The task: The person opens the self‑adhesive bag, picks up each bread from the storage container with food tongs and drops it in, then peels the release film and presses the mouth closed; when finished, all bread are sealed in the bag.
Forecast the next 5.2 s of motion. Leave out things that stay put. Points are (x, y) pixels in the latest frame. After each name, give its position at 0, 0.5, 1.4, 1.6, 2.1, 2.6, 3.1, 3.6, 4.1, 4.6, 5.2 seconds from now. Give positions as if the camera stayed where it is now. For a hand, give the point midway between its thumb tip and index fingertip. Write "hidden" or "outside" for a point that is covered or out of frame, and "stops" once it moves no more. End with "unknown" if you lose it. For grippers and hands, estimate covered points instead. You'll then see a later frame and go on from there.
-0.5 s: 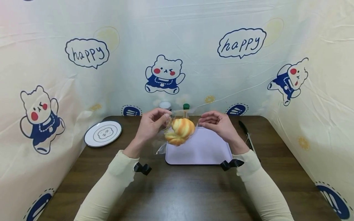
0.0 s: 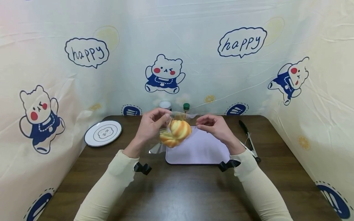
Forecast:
clear plastic bag with bread rolls: (175, 134) (178, 133) (173, 135) (178, 134) (185, 135) (185, 137) (185, 135) (187, 134) (188, 137) (191, 142) (194, 136)
left hand: (165, 115) (164, 115) (163, 114) (160, 114) (157, 116) (156, 121) (159, 120) (160, 120) (167, 123) (185, 130) (172, 130)
right hand: (192, 124) (193, 123) (188, 126) (194, 121) (201, 117) (203, 121) (202, 122) (203, 121) (199, 123) (193, 127) (201, 120)

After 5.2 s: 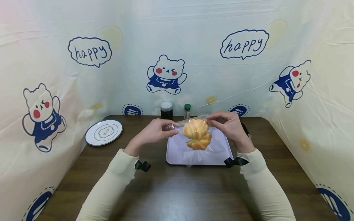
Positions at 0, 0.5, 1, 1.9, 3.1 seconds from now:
clear plastic bag with bread rolls: (196, 136) (194, 134) (192, 136) (174, 136) (148, 145)
left hand: (173, 131) (167, 127) (166, 126) (157, 119) (129, 130)

